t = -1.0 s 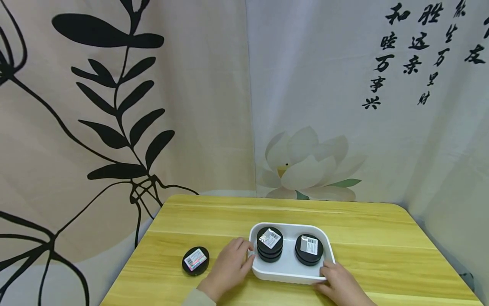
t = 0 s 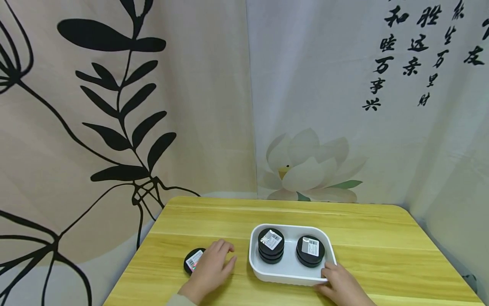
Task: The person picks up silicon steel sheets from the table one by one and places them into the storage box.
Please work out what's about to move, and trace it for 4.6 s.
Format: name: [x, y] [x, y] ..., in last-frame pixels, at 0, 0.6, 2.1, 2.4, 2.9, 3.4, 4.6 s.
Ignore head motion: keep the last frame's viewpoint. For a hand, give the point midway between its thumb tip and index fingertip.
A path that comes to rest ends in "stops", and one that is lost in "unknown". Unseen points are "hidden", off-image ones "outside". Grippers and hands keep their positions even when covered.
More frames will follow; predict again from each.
left hand: [230, 254] [225, 256] [204, 261] [202, 260] [198, 259] stops

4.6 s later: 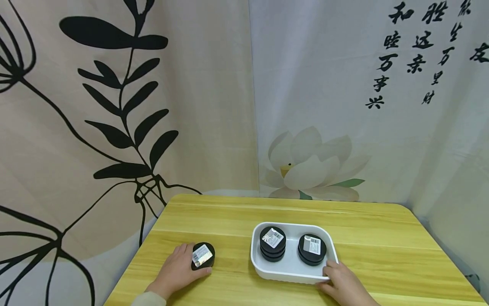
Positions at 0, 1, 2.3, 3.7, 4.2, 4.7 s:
black round silicon steel sheet with white label: [202, 256] [207, 250] [217, 243] [231, 239] [237, 236] [241, 236]
left hand: [198, 256] [204, 250] [214, 242] [228, 239] [234, 237] [238, 236]

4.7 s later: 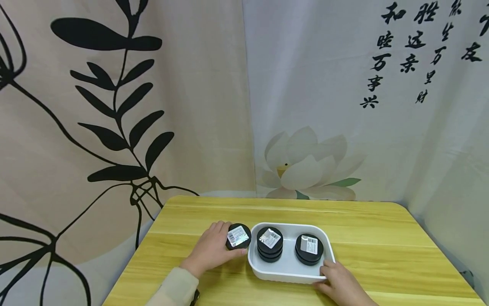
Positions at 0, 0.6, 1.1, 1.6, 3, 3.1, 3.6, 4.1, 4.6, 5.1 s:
black round silicon steel sheet with white label: [238, 237] [243, 236] [249, 235] [253, 233] [269, 233] [270, 233] [275, 234] [280, 235] [285, 234] [289, 234]
left hand: [235, 237] [240, 236] [246, 235] [249, 234] [265, 232] [267, 232] [271, 232] [275, 232] [281, 232] [285, 233]

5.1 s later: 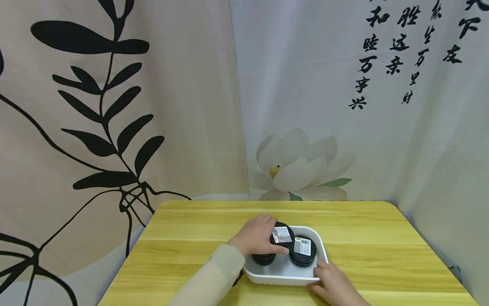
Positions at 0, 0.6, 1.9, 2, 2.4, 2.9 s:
black round silicon steel sheet with white label: [282, 235] [288, 236] [301, 241] [301, 241] [304, 242] [304, 244]
left hand: [278, 235] [284, 234] [296, 241] [297, 241] stops

